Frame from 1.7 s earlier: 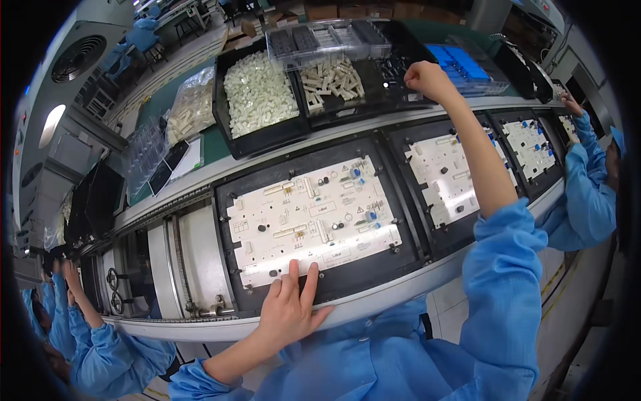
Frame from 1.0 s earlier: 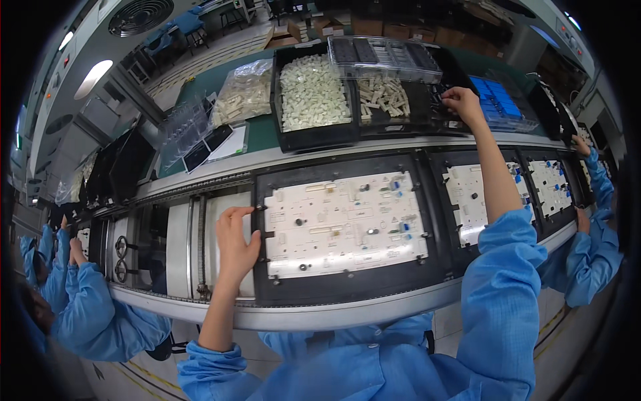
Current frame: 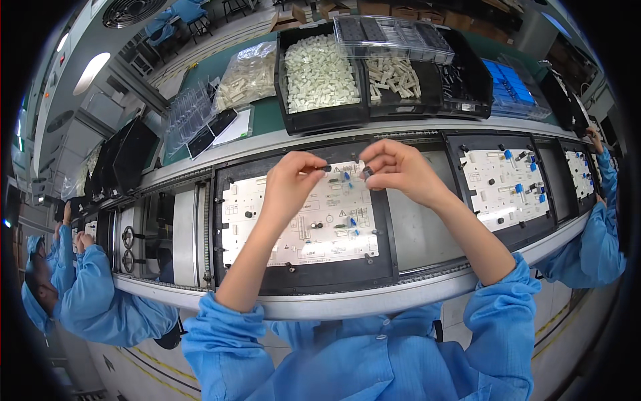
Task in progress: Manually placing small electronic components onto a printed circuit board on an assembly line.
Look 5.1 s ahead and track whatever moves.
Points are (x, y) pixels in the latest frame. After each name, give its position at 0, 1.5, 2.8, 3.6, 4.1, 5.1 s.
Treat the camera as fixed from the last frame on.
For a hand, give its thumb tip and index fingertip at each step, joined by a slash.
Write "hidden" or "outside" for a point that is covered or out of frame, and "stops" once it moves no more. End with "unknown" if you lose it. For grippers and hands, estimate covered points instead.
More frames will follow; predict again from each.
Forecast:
black cylindrical capacitor: (327, 168) (328, 173) (351, 169) stops
black cylindrical capacitor: (367, 173) (374, 178) (357, 207) (359, 214) stops
left hand: (322, 173)/(321, 163) (327, 169)/(327, 163) (299, 157)/(295, 151) (290, 164)/(287, 156) stops
right hand: (369, 178)/(361, 166) (381, 180)/(372, 173) (362, 209)/(354, 199) (376, 148)/(365, 134) (363, 36)/(378, 25) (384, 178)/(381, 164)

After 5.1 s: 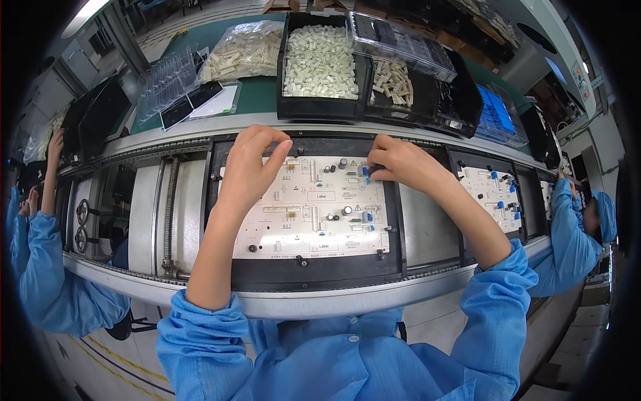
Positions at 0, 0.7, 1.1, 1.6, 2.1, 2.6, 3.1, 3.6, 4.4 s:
small blue block component: hidden hidden hidden hidden hidden hidden (383, 182) (388, 181) (399, 179)
left hand: (287, 145)/(282, 141) (279, 144)/(277, 137) (244, 156)/(243, 149) (221, 153)/(221, 148) (216, 151)/(217, 146) (327, 195)/(326, 172) (314, 174)/(314, 161) (314, 167)/(315, 156) (342, 195)/(345, 179)
right hand: (376, 179)/(375, 165) (387, 223)/(380, 208) (401, 207)/(401, 189) (474, 112)/(472, 97) (488, 105)/(493, 96) (349, 191)/(349, 175) (375, 185)/(374, 172) (376, 188)/(372, 172) (391, 236)/(391, 221)

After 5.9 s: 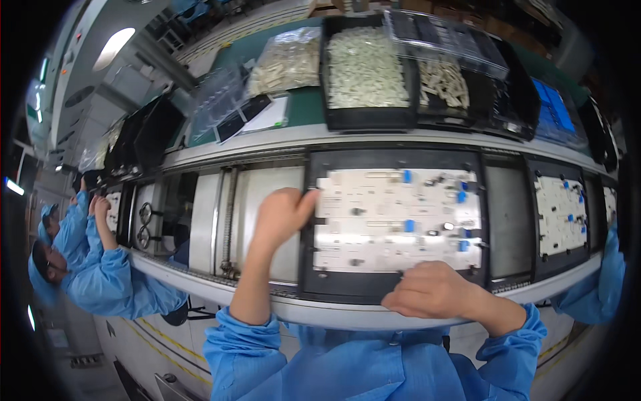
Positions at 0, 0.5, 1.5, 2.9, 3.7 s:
white circuit board on black carrier: (398, 221) (464, 220) (490, 212) stops
left hand: (317, 194)/(299, 208) (366, 233)/(375, 218) (368, 223)/(397, 206) (345, 213)/(404, 207) (390, 249)/(397, 224)
right hand: (394, 304)/(393, 301) (398, 299)/(397, 295) (403, 272)/(404, 265) (422, 245)/(411, 252) (427, 232)/(408, 241)

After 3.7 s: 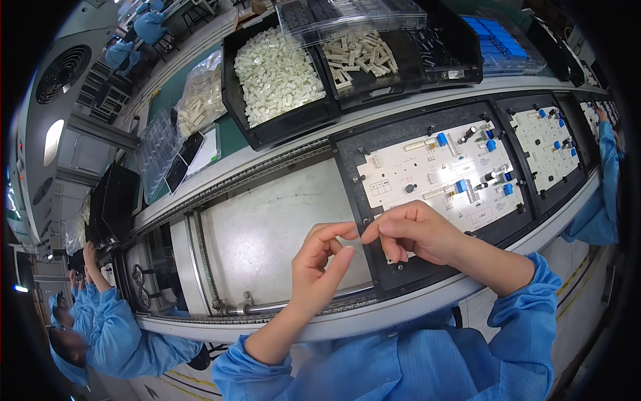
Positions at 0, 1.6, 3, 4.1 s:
left hand: (349, 252)/(348, 224) (355, 250)/(356, 230) (303, 224)/(311, 252) (303, 217)/(309, 249)
right hand: (381, 224)/(364, 239) (377, 234)/(384, 255) (392, 196)/(408, 226) (382, 225)/(392, 227)

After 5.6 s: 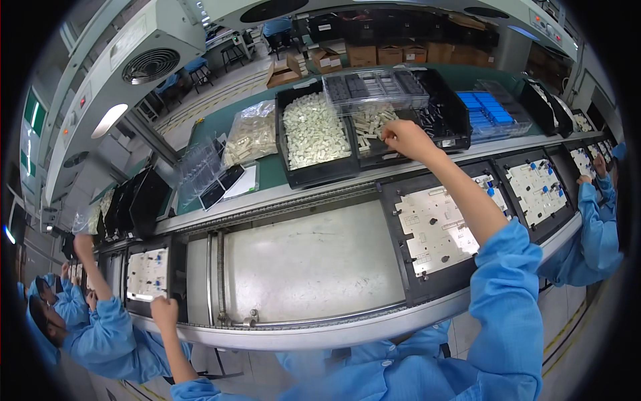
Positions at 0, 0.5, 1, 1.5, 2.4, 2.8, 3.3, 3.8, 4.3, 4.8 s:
white circuit board on black carrier: (147, 275) (230, 273) (332, 254) stops
long cream connector: hidden hidden hidden hidden (342, 174) (291, 221) (297, 222) (303, 222) stops
long cream connector: hidden hidden hidden hidden hidden hidden hidden hidden (364, 138) (317, 216)
small white connector: hidden hidden hidden hidden (279, 164) (256, 203) (265, 205) (274, 203) (284, 200) (280, 226)
left hand: (171, 300)/(168, 306) (300, 320)/(290, 325) (358, 216)/(358, 202) (313, 150)/(318, 144) (277, 164)/(279, 156) (251, 207)/(253, 200) (260, 207)/(266, 200) (303, 131)/(301, 123) (279, 203)/(284, 202) (284, 227)/(285, 222)
right hand: (388, 142)/(386, 138) (382, 132)/(382, 129) (380, 137)/(374, 127) (390, 141)/(387, 134) (347, 175)/(348, 170) (293, 219)/(292, 217) (299, 222)/(297, 216) (358, 149)/(357, 145) (371, 147)/(371, 139) (325, 210)/(325, 204)

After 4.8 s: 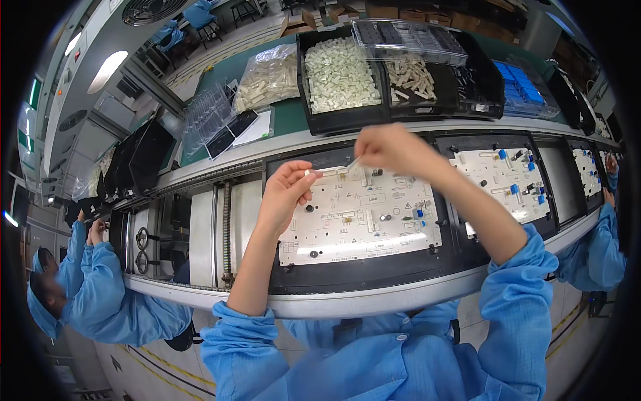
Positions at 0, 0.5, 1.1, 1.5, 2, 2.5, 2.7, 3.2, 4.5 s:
long cream connector: (354, 164) (336, 217) (351, 212) stops
small white connector: (309, 173) (312, 185) (328, 193) (334, 196) (336, 201) (341, 198) (334, 199) hidden (316, 178)
left hand: (314, 175)/(313, 170) (316, 191)/(312, 177) (329, 202)/(328, 188) (332, 205)/(335, 190) (333, 209)/(337, 195) (338, 209)/(343, 192) (328, 209)/(335, 191) (333, 202)/(334, 191) (331, 211)/(350, 200)
right hand: (363, 159)/(363, 152) (346, 208)/(349, 206) (371, 207)/(371, 190) (421, 190)/(420, 181) (413, 196)/(412, 187) stops

